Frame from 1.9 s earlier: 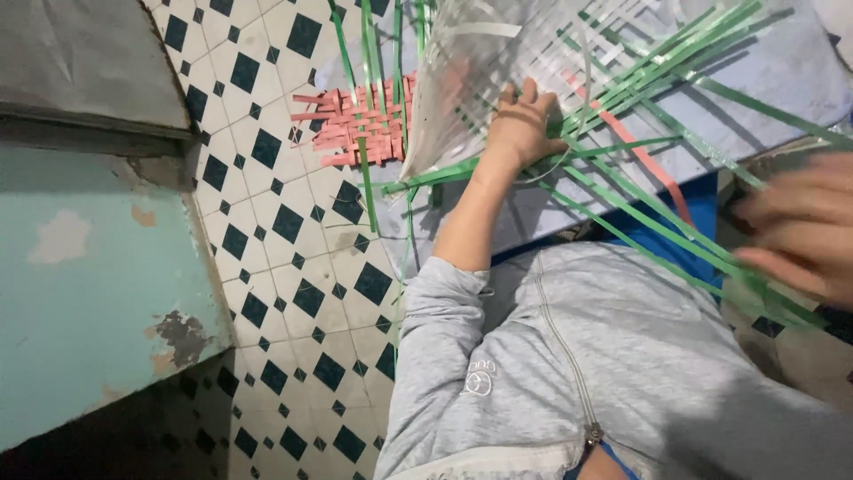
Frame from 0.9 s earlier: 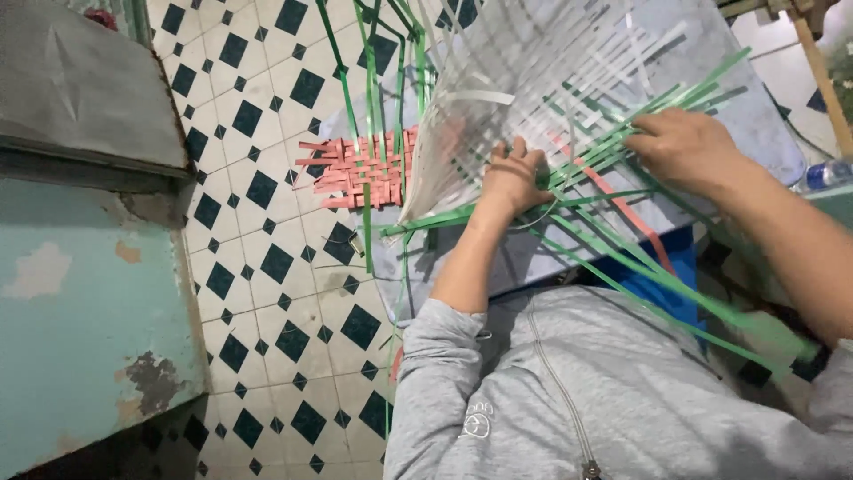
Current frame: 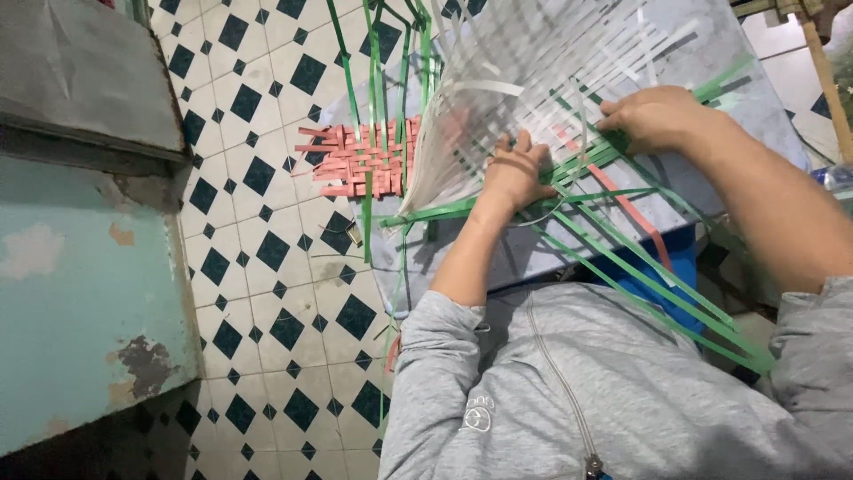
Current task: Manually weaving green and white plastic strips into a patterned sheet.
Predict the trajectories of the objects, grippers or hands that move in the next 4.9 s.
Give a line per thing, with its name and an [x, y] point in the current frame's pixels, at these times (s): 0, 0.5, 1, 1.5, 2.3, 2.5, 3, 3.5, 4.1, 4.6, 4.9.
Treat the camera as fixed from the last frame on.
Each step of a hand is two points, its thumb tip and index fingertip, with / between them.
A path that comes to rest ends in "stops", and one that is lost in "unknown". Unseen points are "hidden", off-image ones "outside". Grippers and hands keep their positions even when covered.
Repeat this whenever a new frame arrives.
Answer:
white and green woven plastic sheet: [526, 112] [521, 112] [515, 112] [505, 136] [511, 141] stops
long green plastic strip: [673, 195] [662, 188] [661, 188] [656, 190] [667, 192] stops
left hand: [556, 195]/[543, 163] [556, 194]/[541, 159] [558, 190]/[540, 151] [531, 160]/[533, 165] [576, 178]/[561, 140] [579, 177]/[560, 139] [579, 177]/[558, 133] [571, 172]/[557, 144] [565, 197]/[556, 139] [557, 206]/[558, 136] [557, 203]/[559, 135]

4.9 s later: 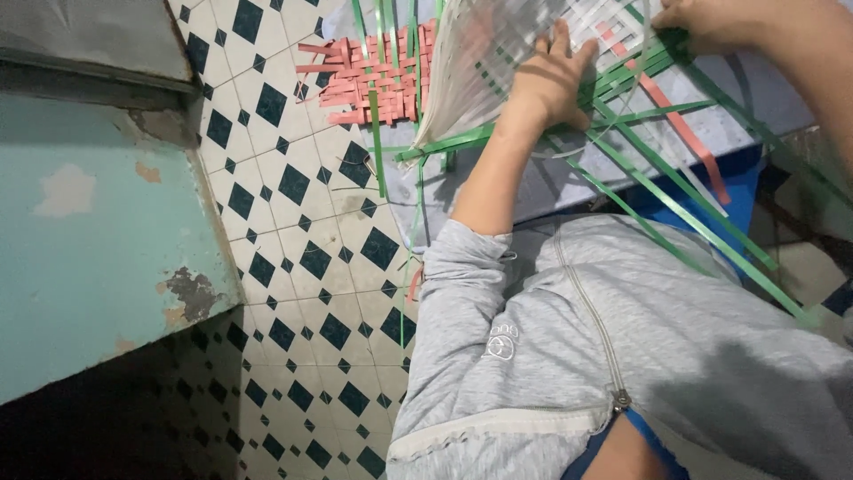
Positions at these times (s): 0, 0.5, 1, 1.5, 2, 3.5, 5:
left hand: [585, 127]/[593, 40] [590, 127]/[596, 43] [588, 127]/[594, 43] [587, 125]/[595, 42] [589, 125]/[595, 43] [589, 126]/[594, 42] [571, 107]/[590, 55]

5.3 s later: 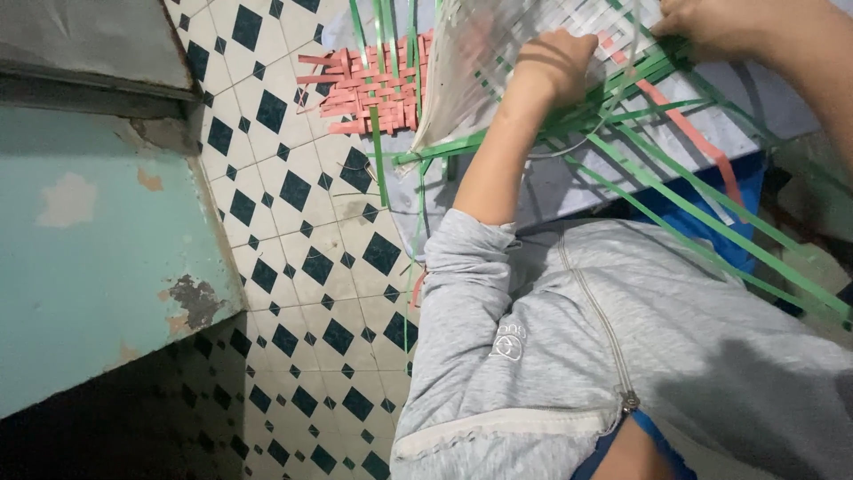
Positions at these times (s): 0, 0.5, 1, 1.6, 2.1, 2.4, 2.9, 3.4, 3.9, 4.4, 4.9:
white and green woven plastic sheet: [537, 49] [536, 48] [535, 44] [536, 44] [537, 44] [535, 45] [530, 50] [534, 50] [535, 58] [533, 62] [526, 65]
long green plastic strip: [726, 105] [726, 103] [730, 104] [727, 107] [728, 109] [728, 108] [726, 107] [741, 103] [767, 65] stops
left hand: [565, 73]/[582, 55] [563, 82]/[579, 55] [560, 89]/[582, 54] [562, 90]/[581, 56] [558, 96]/[579, 61] [562, 95]/[581, 60] [548, 74]/[570, 62] [581, 95]/[581, 64] [582, 137]/[586, 57] [578, 135]/[583, 51] [574, 140]/[580, 56]
right hand: [693, 54]/[657, 23] [691, 45]/[656, 24] [687, 56]/[661, 36] [700, 49]/[660, 31] [693, 49]/[660, 33] [696, 49]/[660, 34] [689, 45]/[647, 34] [699, 60]/[656, 31] [682, 176]/[634, 120] [657, 238]/[619, 185] [662, 178]/[660, 105]

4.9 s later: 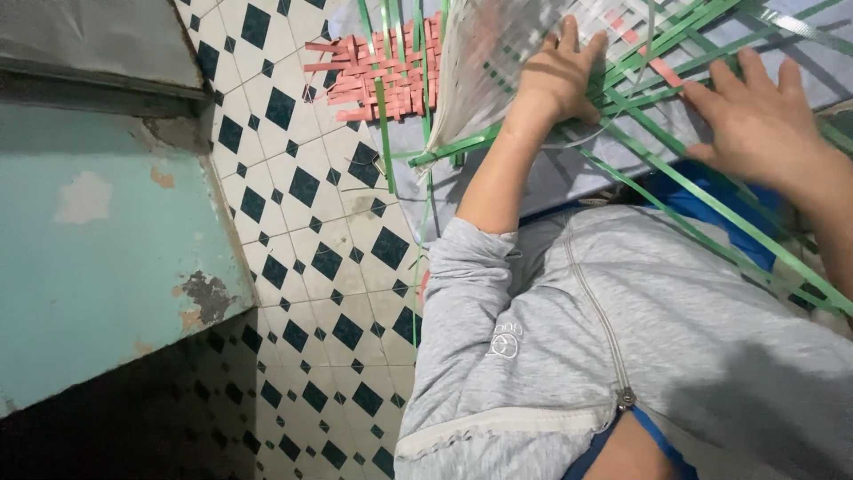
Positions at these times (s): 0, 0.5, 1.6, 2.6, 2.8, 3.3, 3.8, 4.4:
white and green woven plastic sheet: [545, 43] [549, 42] [557, 40] [558, 38] [561, 38] [552, 40] [560, 33] [555, 31]
long green plastic strip: [793, 25] [793, 25] [793, 25] [793, 25] [793, 25] [793, 25] [793, 25] [760, 26]
left hand: [595, 119]/[602, 31] [598, 122]/[603, 34] [640, 81]/[623, 26] [632, 75]/[626, 19] [630, 79]/[631, 18] [651, 69]/[627, 23] [658, 67]/outside [652, 67]/outside
right hand: [690, 156]/[688, 79] [665, 153]/[664, 63] [665, 149]/[657, 64] [663, 153]/[661, 64] [672, 150]/[660, 60] [665, 160]/[656, 66] [708, 127]/[695, 40] [768, 31]/[752, 16]

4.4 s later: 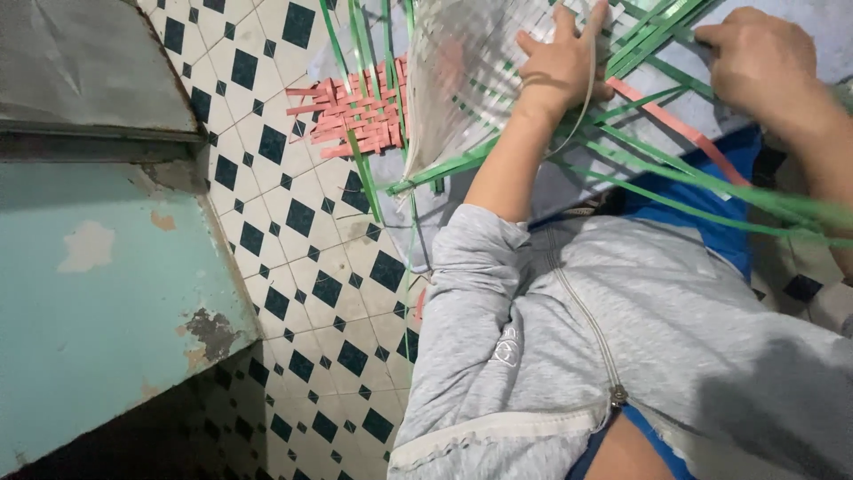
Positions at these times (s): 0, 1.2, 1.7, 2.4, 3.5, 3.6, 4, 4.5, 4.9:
left hand: [612, 87]/[598, 1] [614, 95]/outside [615, 94]/[598, 16] [613, 93]/[599, 17] [615, 93]/[613, 13] [615, 91]/[612, 12] [610, 91]/outside [613, 92]/outside [611, 88]/outside
right hand: [712, 48]/[696, 35] [710, 65]/[691, 43] [704, 66]/[698, 36] stops

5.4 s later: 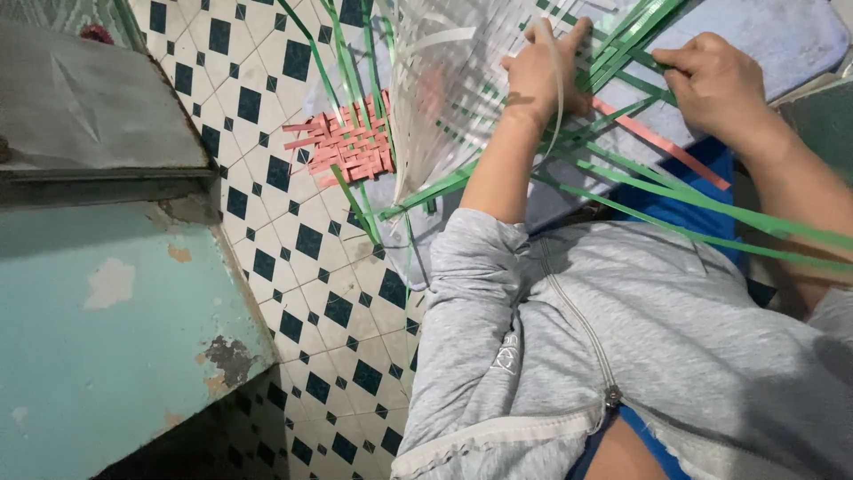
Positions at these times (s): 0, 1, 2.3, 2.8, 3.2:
left hand: [587, 104]/[582, 26] [584, 104]/[579, 25] [579, 87]/[583, 19] [590, 101]/[584, 19] [583, 92]/[583, 19]

